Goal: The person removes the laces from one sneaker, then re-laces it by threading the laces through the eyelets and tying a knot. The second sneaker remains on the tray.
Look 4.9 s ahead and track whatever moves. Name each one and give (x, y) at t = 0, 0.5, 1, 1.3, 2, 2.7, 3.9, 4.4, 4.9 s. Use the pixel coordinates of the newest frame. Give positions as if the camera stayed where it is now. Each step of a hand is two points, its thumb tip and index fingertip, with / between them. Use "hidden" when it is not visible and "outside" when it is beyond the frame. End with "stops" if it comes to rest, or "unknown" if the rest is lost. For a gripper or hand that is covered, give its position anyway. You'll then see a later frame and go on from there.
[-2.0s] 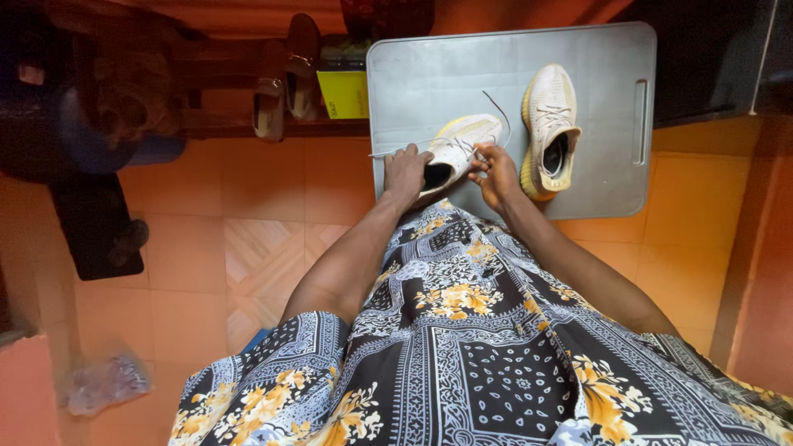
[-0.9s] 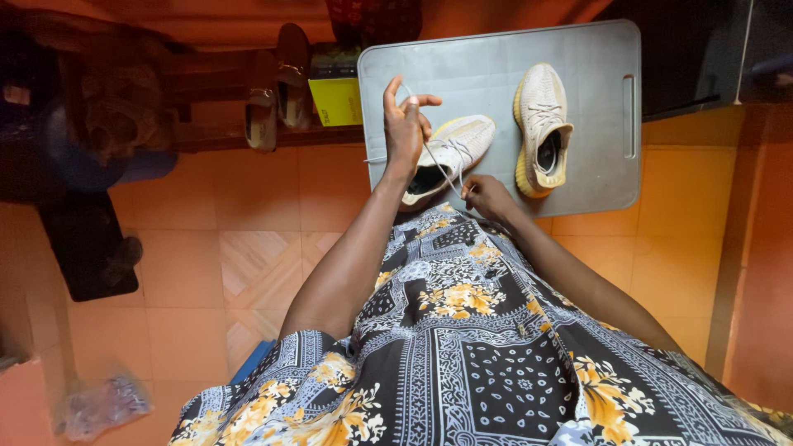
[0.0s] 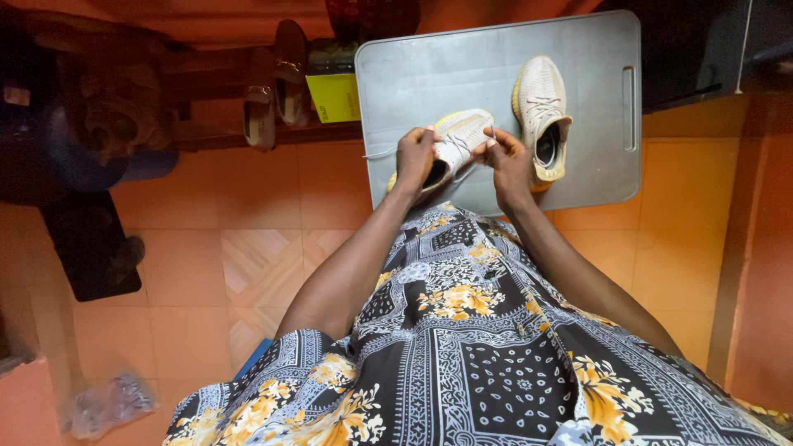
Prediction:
cream knit sneaker with yellow sole: (449, 151) (447, 151) (447, 160) (440, 173) (436, 178) (435, 184) (441, 183) (440, 185) (435, 174)
cream shoelace: (460, 145) (456, 145) (457, 155) (458, 165) (447, 168) (423, 163) (427, 165) (449, 178) (450, 179)
left hand: (430, 132)/(438, 143) (423, 150)/(431, 157) (436, 168)/(434, 171) (432, 177)/(433, 175) (430, 175)/(430, 180) (443, 183)/(440, 192) (434, 191)/(440, 183) (433, 182)/(431, 182) (417, 157)/(413, 159)
right hand: (489, 140)/(485, 129) (474, 154)/(475, 154) (471, 169)/(468, 167) (474, 165)/(473, 162) (467, 165)/(468, 163) (452, 175)/(448, 171) (451, 185)/(442, 177) (463, 189)/(462, 168) (492, 172)/(493, 185)

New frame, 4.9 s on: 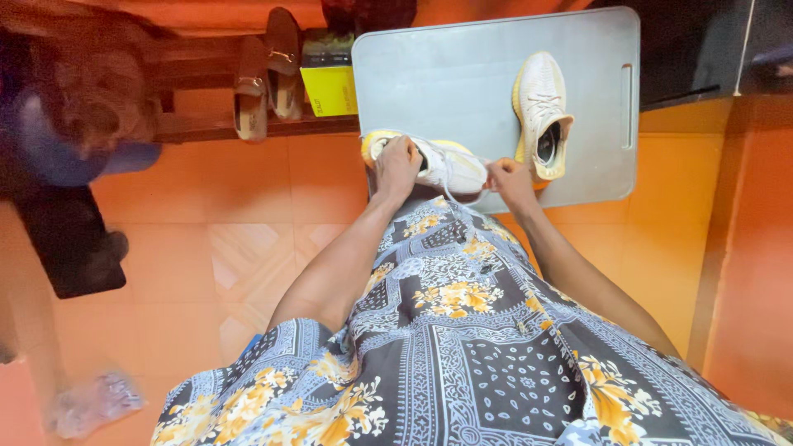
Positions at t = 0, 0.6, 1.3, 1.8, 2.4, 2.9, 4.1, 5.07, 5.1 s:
cream shoelace: (446, 170) (451, 166) (441, 164) (443, 157) (434, 158) (436, 159) (435, 158) (428, 155) (429, 154)
left hand: (415, 147)/(409, 149) (407, 128)/(406, 132) (382, 127)/(380, 136) (404, 151)/(399, 160) (412, 146)/(404, 137) (409, 147)/(406, 133) (396, 134)/(400, 130) (415, 160)/(415, 152) (416, 161)/(415, 151)
right hand: (488, 164)/(489, 177) (495, 147)/(492, 151) (461, 172)/(461, 175) (452, 154)/(453, 155) (441, 167)/(437, 159) (443, 171)/(440, 158) (452, 170)/(453, 154) (446, 175)/(442, 163) (447, 175)/(442, 162)

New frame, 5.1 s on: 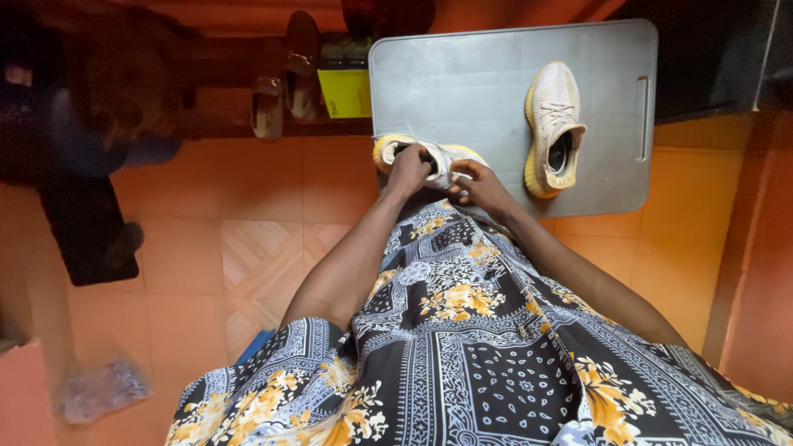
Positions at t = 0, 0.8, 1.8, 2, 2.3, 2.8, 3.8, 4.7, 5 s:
cream shoelace: (439, 159) (440, 163) (445, 169) (448, 167) (442, 167) (440, 164) (433, 155) (453, 168) (461, 178)
left hand: (425, 165)/(425, 155) (426, 160)/(428, 155) (427, 162)/(430, 156) (427, 164)/(427, 158) (420, 151)/(423, 139) (418, 144)/(420, 118) (407, 100)/(420, 101) (454, 124)/(464, 134) (466, 147)/(470, 160)
right hand: (455, 180)/(451, 168) (451, 189)/(447, 172) (459, 174)/(460, 158) (456, 169)/(462, 151) (459, 160)/(456, 150) (446, 176)/(450, 180) (460, 191)/(460, 190) (472, 140)/(465, 135) (468, 134)/(460, 135)

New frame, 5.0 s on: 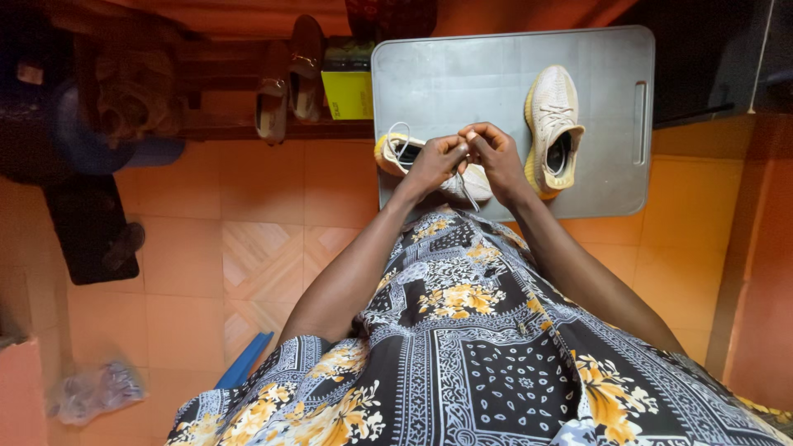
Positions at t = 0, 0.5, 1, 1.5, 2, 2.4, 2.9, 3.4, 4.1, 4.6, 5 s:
cream knit sneaker with yellow sole: (441, 171) (441, 168) (437, 163) (440, 144) (435, 143) (438, 147) (440, 148) (441, 149) (433, 151) (435, 153) (433, 160)
cream shoelace: (462, 176) (463, 178) (463, 171) (462, 141) (453, 135) (455, 143) (456, 144) (456, 145) (450, 149) (454, 151) (453, 167)
left hand: (467, 145)/(471, 159) (445, 158)/(427, 153) (442, 173)/(431, 168) (434, 153)/(432, 152) (434, 153)/(436, 159) (436, 157)/(437, 161) (437, 159)/(439, 163) (440, 178)/(442, 171) (430, 180)/(433, 170) (430, 176)/(429, 170) (424, 176)/(422, 176)
right hand: (469, 133)/(461, 134) (499, 139)/(490, 133) (490, 146)/(488, 142) (468, 173)/(469, 173) (460, 181)/(461, 182) (458, 172)/(463, 173) (458, 171)/(462, 172) (456, 172)/(460, 172) (451, 184)/(449, 168) (454, 184)/(453, 174) (464, 197)/(466, 186)

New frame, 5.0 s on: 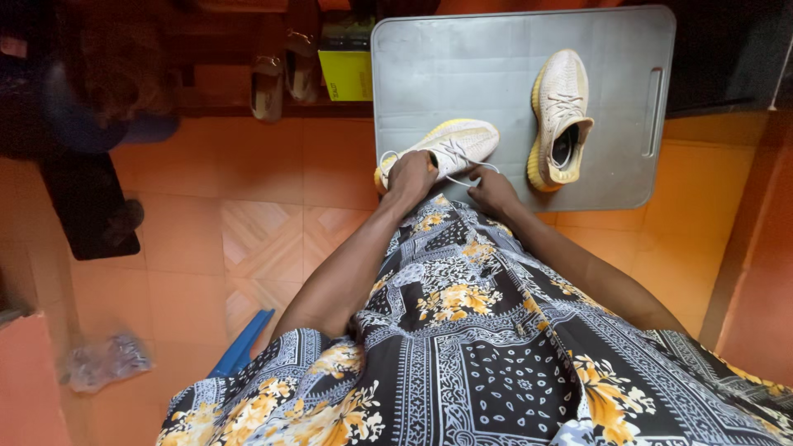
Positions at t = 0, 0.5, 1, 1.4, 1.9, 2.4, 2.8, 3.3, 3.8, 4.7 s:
cream knit sneaker with yellow sole: (441, 154) (442, 157) (441, 159) (429, 169) (427, 167) (451, 149) (468, 140) stops
cream shoelace: (461, 160) (447, 164) (451, 165) (450, 169) (444, 164) (463, 144) (478, 134) stops
left hand: (431, 170)/(429, 170) (407, 139)/(409, 145) (426, 154)/(425, 157) (412, 175)/(416, 175) (416, 184)/(421, 181) (481, 163)/(475, 150) (469, 162)/(462, 169) (452, 127)/(456, 137) (456, 144)/(457, 145) (463, 180)/(461, 184)
right hand: (472, 190)/(474, 178) (469, 183)/(478, 173) (478, 172)/(476, 170) (473, 160)/(473, 167) (467, 148)/(465, 152) (476, 139)/(473, 144) (493, 141)/(492, 141) (493, 157)/(493, 148) stops

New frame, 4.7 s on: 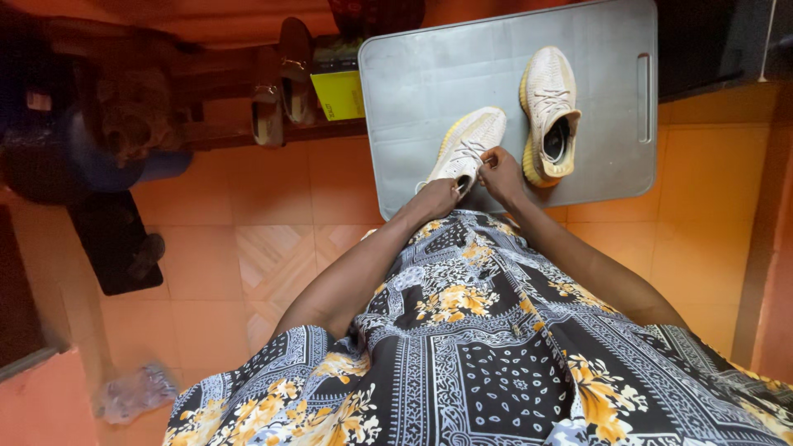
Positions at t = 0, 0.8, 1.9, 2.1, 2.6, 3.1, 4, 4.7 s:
cream shoelace: (470, 150) (463, 146) (464, 137) (468, 138) (431, 169) (429, 163) (468, 147) (464, 153)
left hand: (456, 191)/(455, 194) (458, 178)/(455, 192) (449, 172)/(445, 186) (456, 167)/(454, 180) (409, 142)/(412, 133) (411, 131)/(413, 121) (464, 190)/(466, 194) (468, 186)/(466, 193)
right hand: (483, 168)/(483, 160) (479, 168)/(476, 147) (465, 183)/(469, 141) (463, 183)/(474, 140) (481, 161)/(482, 139) (443, 168)/(444, 154) (468, 146)/(475, 157) (462, 151)/(459, 165)

